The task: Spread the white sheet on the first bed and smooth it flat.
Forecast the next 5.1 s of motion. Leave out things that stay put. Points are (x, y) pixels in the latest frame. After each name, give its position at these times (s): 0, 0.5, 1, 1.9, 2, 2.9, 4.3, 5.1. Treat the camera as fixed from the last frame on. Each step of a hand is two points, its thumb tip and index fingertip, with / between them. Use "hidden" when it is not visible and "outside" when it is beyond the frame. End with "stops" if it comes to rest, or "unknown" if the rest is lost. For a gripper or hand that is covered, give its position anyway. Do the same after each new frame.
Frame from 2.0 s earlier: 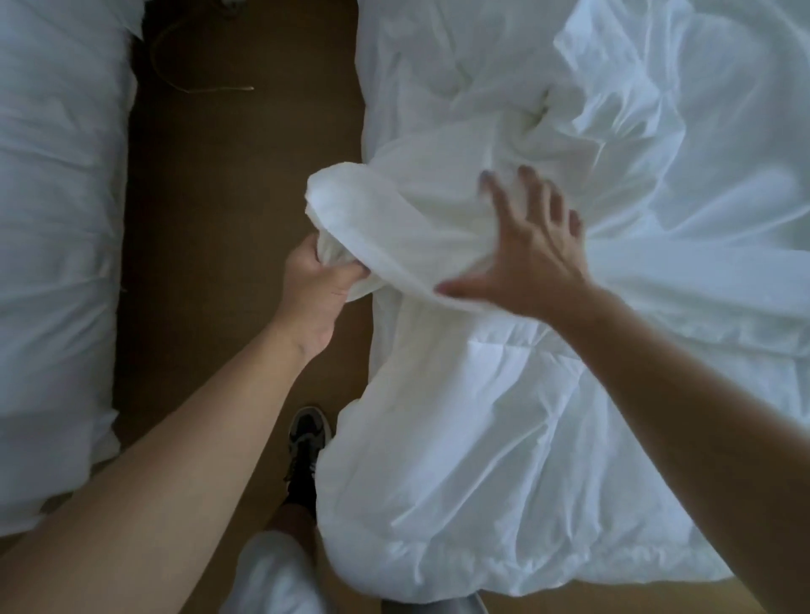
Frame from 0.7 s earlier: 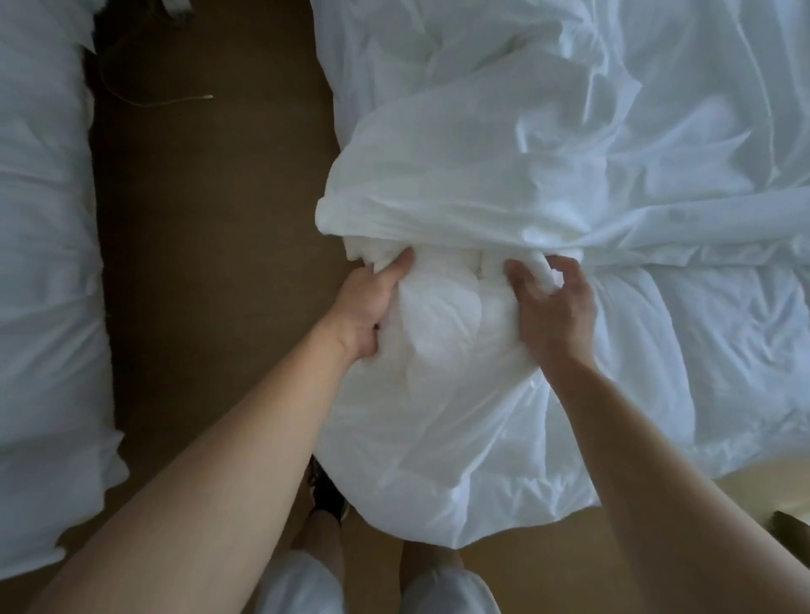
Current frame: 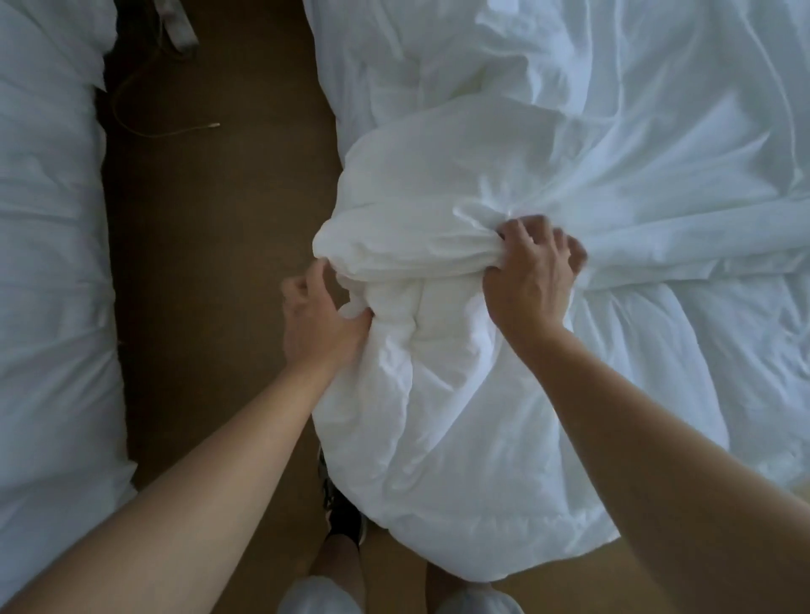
white sheet (duvet cover): (570, 139) (613, 148) (679, 68) outside outside outside outside outside
white quilted duvet: (532, 424) (647, 423) (647, 423) (647, 423) (647, 423) hidden hidden hidden
left hand: (378, 302)/(326, 265) (374, 355)/(381, 358) (474, 127)/(411, 133) outside outside outside/(380, 7) outside outside
right hand: (504, 271)/(503, 239) (444, 354)/(472, 340) (426, 294)/(435, 252) (455, 82)/(479, 99) (472, 69)/(496, 87) (374, 113)/(444, 138) outside outside

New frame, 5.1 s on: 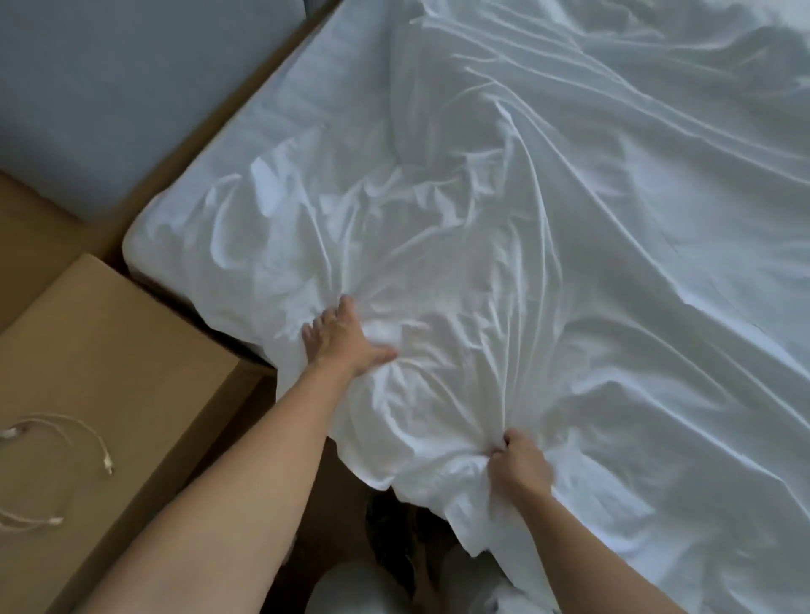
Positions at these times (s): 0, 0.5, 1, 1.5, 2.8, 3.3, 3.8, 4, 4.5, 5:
white sheet (duvet cover): (570, 291) (564, 227) (486, 172) (478, 161) (519, 168) (485, 140) (467, 148) (465, 144) (469, 138) (457, 83)
left hand: (394, 350)/(345, 300) (365, 278)/(317, 227) (303, 196)/(303, 189) (307, 151)/(280, 142) (350, 108)/(347, 105) (412, 165)/(415, 160) (342, 162)/(319, 151) (362, 165)/(353, 162) (343, 108)/(330, 109) (319, 16)/(313, 40)
right hand: (501, 460)/(497, 455) (427, 281)/(458, 260) (394, 159)/(391, 179) (341, 191)/(378, 207) (476, 244)/(488, 263) (414, 194)/(422, 184) (498, 241)/(506, 243) (494, 240)/(498, 238) (356, 178)/(360, 161) (380, 120)/(378, 110)

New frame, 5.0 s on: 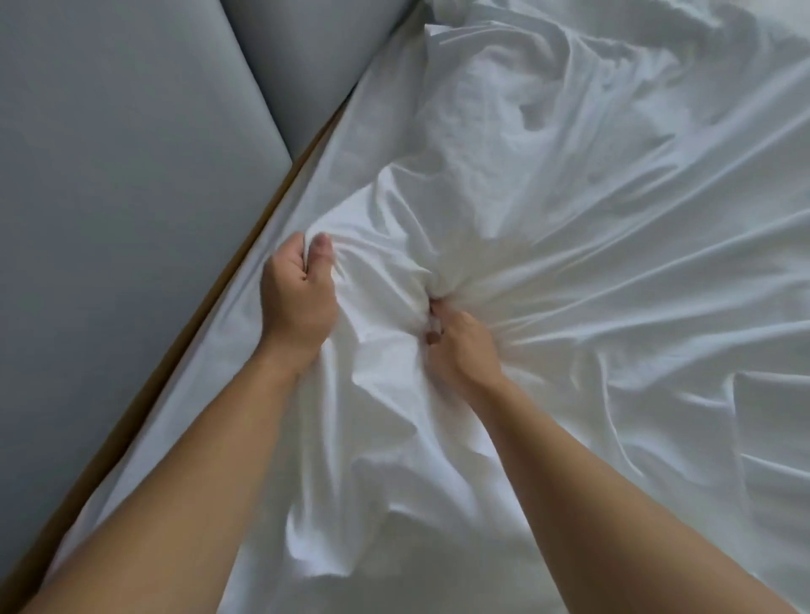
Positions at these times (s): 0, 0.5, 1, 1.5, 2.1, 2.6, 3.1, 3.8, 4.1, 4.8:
white sheet (duvet cover): (582, 304) (606, 299) (626, 281) (649, 316) (654, 405) (642, 526) (644, 569) outside outside outside
left hand: (325, 232)/(319, 275) (446, 379)/(381, 323) (341, 346)/(339, 343) (394, 330)/(370, 356) (440, 433)/(366, 410) (321, 460)/(293, 451) (272, 607)/(226, 579) outside outside outside
right hand: (434, 335)/(424, 310) (630, 411)/(612, 384) (627, 340)/(623, 355) (629, 381)/(701, 410) (707, 550)/outside outside outside outside outside outside

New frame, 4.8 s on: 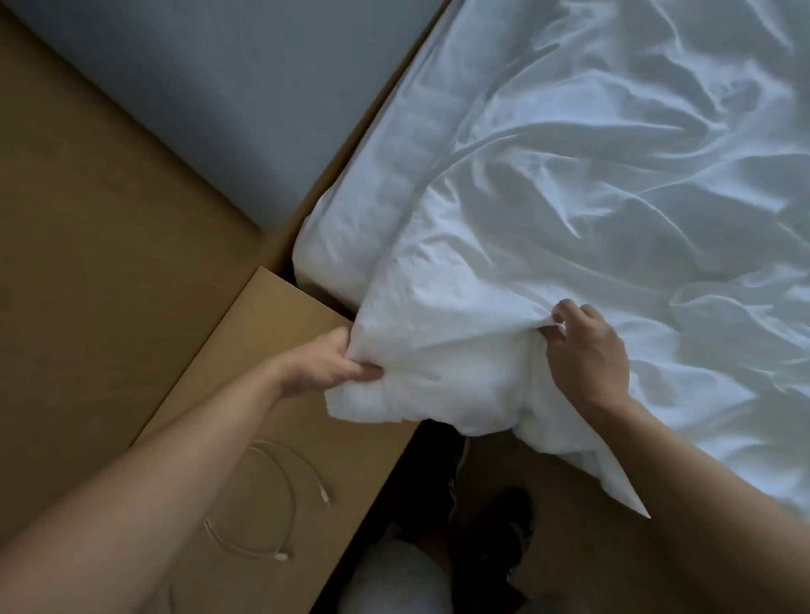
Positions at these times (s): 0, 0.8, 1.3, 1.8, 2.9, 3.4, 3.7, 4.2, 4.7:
white sheet (duvet cover): (620, 228) (642, 286) (680, 300) (638, 310) (577, 299) (630, 315) (715, 362) outside outside
left hand: (388, 378)/(391, 347) (377, 383)/(369, 389) (350, 423)/(364, 408) (348, 454)/(323, 445) (333, 413)/(322, 410) (319, 400)/(308, 360) (521, 489)/(546, 424) (753, 512)/(715, 430) (792, 478)/(794, 469)
right hand: (555, 327)/(559, 326) (528, 406)/(497, 404) (535, 400)/(483, 384) (403, 497)/(398, 482) (476, 362)/(517, 371) (524, 383)/(568, 359) (759, 461)/outside outside outside

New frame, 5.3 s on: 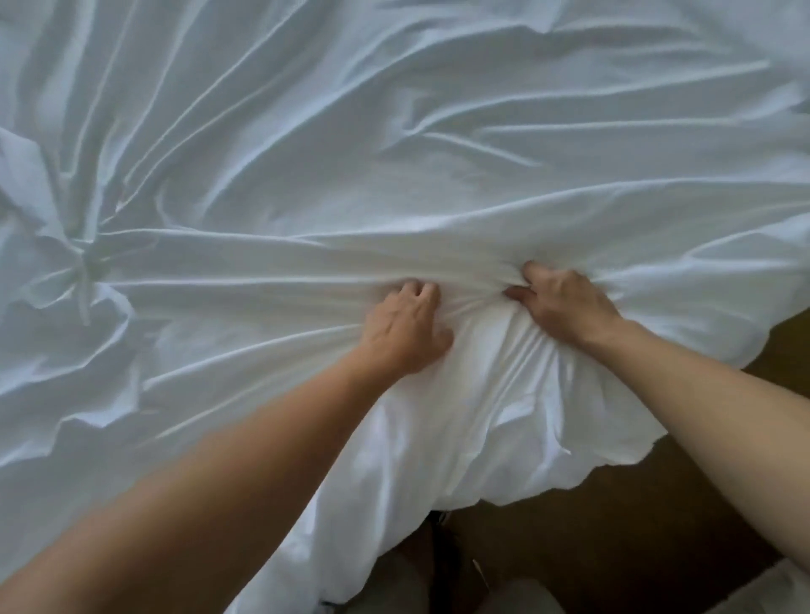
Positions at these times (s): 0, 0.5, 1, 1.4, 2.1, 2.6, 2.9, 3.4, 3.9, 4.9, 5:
white sheet (duvet cover): (380, 215) (501, 150) (612, 95) (625, 79) (735, 51) (786, 69) (768, 73) outside (735, 67) (650, 107) (642, 102)
left hand: (447, 328)/(431, 301) (619, 258)/(574, 198) (627, 188)/(609, 190) (774, 140)/(754, 125) outside/(797, 141) (781, 154)/(768, 141) (779, 161)/(762, 152) (761, 156)/(756, 140) (720, 192)/(703, 169) (738, 172)/(668, 206) (742, 180)/(668, 208)
right hand: (508, 283)/(529, 286) (718, 205)/(801, 177) outside outside outside outside outside outside outside outside outside

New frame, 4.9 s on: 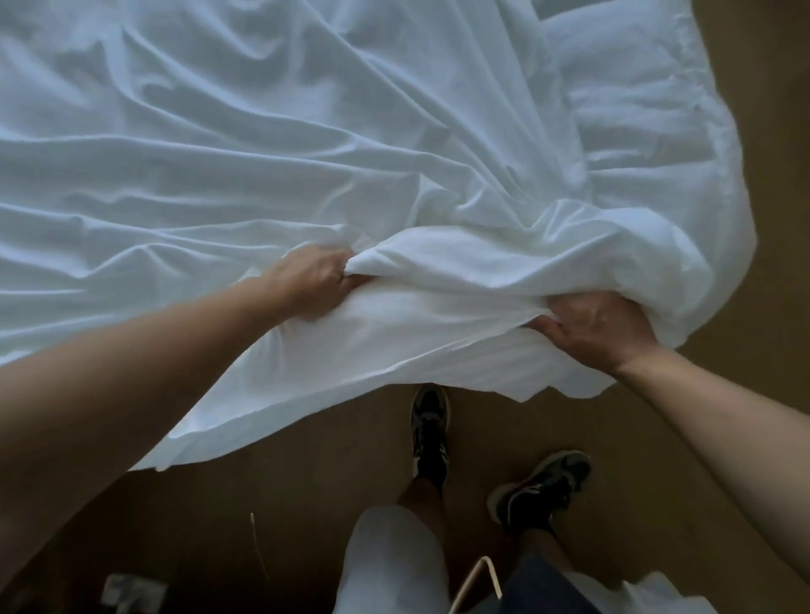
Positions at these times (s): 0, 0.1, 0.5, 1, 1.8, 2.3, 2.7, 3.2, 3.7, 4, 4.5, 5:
white sheet (duvet cover): (291, 177) (298, 169) (356, 167) (445, 108) (478, 122) (487, 193) (536, 248) (551, 285) (533, 266) (506, 117) outside outside
white quilted duvet: (658, 133) (658, 133) (658, 133) (658, 133) (658, 133) (658, 133) (658, 133) (664, 181) (754, 191) outside outside outside
left hand: (369, 266)/(353, 274) (373, 275)/(359, 276) (470, 340)/(408, 309) (621, 222)/(609, 234) (693, 115)/(677, 125) (672, 333)/(597, 339) (622, 357)/(627, 343) (637, 374)/(628, 370) (631, 399)/(630, 391) (633, 406)/(644, 389) (28, 98)/(91, 116) (66, 170)/(167, 154)
right hand: (522, 314)/(550, 309) (518, 319)/(534, 295) (594, 250)/(616, 254) (646, 292)/(628, 282) (640, 186)/(636, 185) (664, 217)/(664, 228) (696, 240)/(719, 260) (683, 294)/(709, 303) (799, 331)/(755, 348) outside unknown

